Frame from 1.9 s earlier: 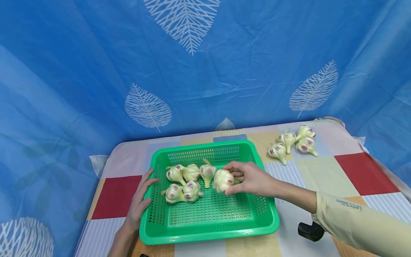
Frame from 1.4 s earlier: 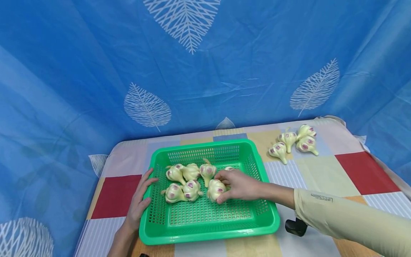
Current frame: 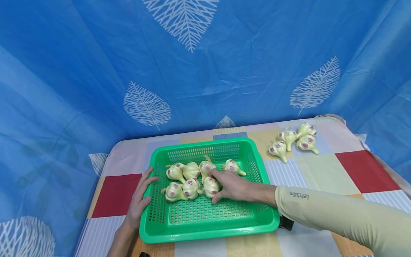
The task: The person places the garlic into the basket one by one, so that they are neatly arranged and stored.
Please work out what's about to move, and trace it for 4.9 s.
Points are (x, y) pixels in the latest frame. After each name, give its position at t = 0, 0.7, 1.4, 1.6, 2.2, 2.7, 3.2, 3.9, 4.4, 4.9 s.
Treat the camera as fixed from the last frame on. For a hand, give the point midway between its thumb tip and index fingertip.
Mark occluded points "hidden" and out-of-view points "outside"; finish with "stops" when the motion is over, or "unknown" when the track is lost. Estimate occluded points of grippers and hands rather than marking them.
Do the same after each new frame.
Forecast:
right hand: (211, 193) (212, 193) (214, 180) (218, 178) (252, 179) (280, 182) (292, 179) (290, 160) (285, 149) (276, 146)

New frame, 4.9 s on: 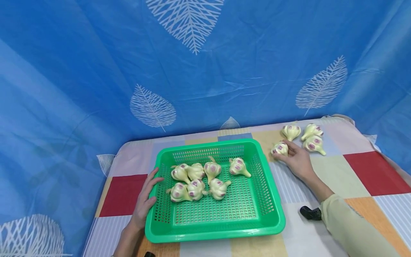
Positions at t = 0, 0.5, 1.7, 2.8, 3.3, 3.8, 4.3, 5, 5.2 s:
garlic bulb: (280, 149) (283, 147) (266, 160) (238, 181) (233, 187) stops
right hand: (281, 147) (284, 145) (266, 160) (237, 187) (233, 192) (235, 194) (233, 180) (268, 168) (280, 170)

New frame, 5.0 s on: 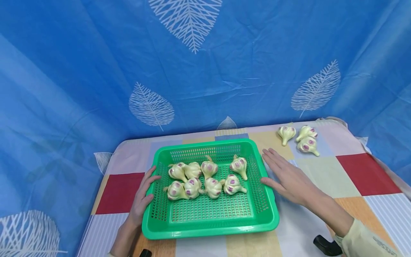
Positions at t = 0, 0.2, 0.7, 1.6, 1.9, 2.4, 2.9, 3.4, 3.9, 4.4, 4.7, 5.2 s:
garlic bulb: (308, 146) (308, 146) (308, 146) (308, 146) (308, 146) (307, 144) (308, 145) (308, 145) (297, 144) (271, 157) (252, 169) (227, 187)
right hand: (264, 167) (276, 169) (305, 172) (326, 160) (322, 150) (314, 142) (311, 143) (311, 145) (302, 143) (272, 157) (253, 167) (227, 188)

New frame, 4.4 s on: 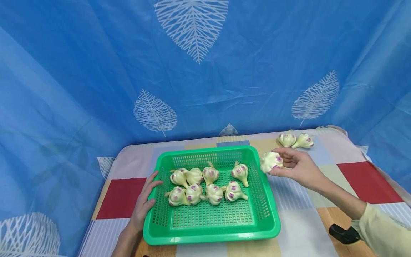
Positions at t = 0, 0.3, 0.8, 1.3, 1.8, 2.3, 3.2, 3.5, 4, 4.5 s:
garlic bulb: (272, 162) (253, 173) (228, 190) (205, 204) (188, 212) (179, 219) stops
right hand: (273, 163) (254, 173) (228, 193) (206, 208) (188, 217) (178, 222) (178, 218) (178, 217) (180, 206) (199, 197)

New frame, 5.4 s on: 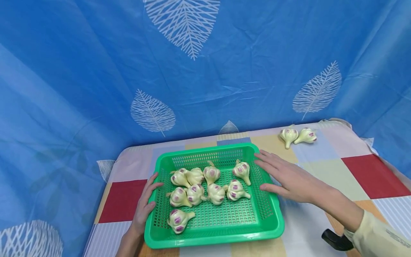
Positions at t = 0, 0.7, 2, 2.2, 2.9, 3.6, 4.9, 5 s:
garlic bulb: (307, 136) (307, 136) (307, 136) (306, 134) (309, 136) (320, 134) (257, 158) (251, 164)
right hand: (259, 174) (304, 162) (317, 130) (315, 127) (312, 131) (326, 131) (263, 157) (256, 162)

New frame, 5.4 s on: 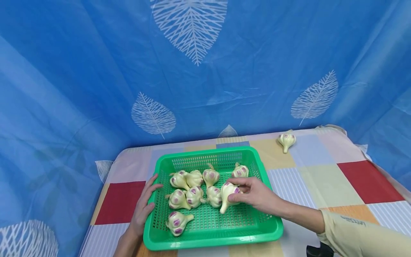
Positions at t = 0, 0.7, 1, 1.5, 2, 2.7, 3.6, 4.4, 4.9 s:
garlic bulb: (229, 193) (209, 214) (205, 216) (198, 218) stops
right hand: (229, 190) (204, 212) (200, 213) (197, 220) (198, 220) (205, 220) (255, 208) (295, 190) (303, 170)

